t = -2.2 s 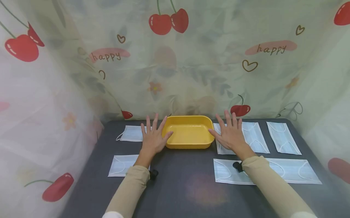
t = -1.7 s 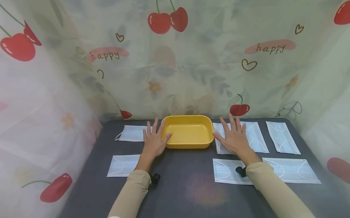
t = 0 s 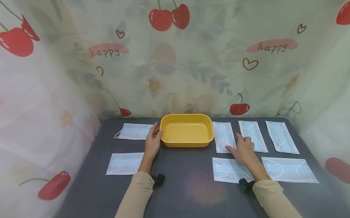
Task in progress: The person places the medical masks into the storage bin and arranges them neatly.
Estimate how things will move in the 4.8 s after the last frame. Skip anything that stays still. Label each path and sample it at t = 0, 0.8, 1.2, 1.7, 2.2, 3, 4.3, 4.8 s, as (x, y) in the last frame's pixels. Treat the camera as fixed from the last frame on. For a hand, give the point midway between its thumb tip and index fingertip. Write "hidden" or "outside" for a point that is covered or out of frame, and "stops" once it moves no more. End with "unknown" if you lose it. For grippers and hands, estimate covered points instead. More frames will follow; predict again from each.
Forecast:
light blue medical mask: (224, 137) (224, 137) (225, 137) (228, 134) (233, 131) (237, 120) (217, 115) (206, 116)
right hand: (230, 140) (230, 143) (230, 145) (235, 139) (243, 131) (253, 120) (232, 107) (219, 108)

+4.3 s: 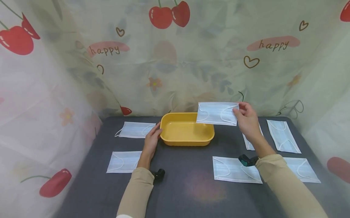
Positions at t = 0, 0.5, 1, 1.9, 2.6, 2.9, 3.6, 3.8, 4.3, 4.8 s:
light blue medical mask: (218, 113) (206, 115) (197, 116) (186, 122) (183, 127) (182, 128) (182, 132) stops
right hand: (233, 106) (220, 106) (210, 107) (198, 111) (195, 116) (194, 118) (188, 122) (188, 122) (186, 125) (193, 128)

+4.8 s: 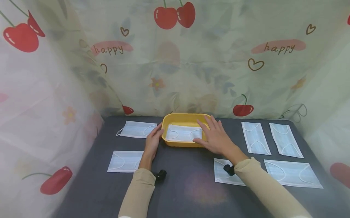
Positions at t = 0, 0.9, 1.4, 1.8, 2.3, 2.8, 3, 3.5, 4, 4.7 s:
light blue medical mask: (232, 174) (232, 174) (232, 174) (232, 174) (232, 174) (232, 174) (232, 174) (232, 174) (237, 171) (231, 167)
right hand: (195, 129) (216, 133) (229, 134) (235, 141) (240, 147) (241, 154) (243, 155) (245, 160) (246, 166) (239, 156)

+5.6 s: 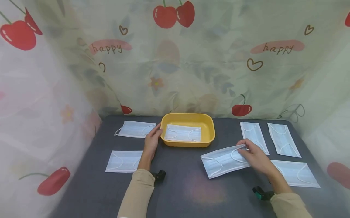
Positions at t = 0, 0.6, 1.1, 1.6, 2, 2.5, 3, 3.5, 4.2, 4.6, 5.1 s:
light blue medical mask: (225, 160) (220, 148) (215, 139) (208, 130) (203, 124) (195, 119) (189, 121) (183, 122) (181, 126) (182, 128) (183, 131)
right hand: (235, 146) (232, 136) (229, 129) (224, 121) (219, 115) (212, 111) (203, 111) (197, 111) (195, 116) stops

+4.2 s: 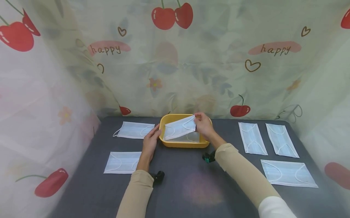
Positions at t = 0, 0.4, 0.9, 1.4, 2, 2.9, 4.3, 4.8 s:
right hand: (194, 116) (193, 118) (193, 118) (189, 119) (191, 126) (204, 124) (232, 128) (239, 131)

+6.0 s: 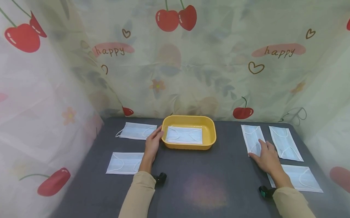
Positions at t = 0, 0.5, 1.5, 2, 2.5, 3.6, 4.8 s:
light blue medical mask: (254, 140) (253, 141) (252, 142) (247, 140) (249, 137) (246, 128) (229, 120)
right hand: (252, 146) (256, 145) (257, 148) (255, 148) (259, 141) (263, 126) (246, 114)

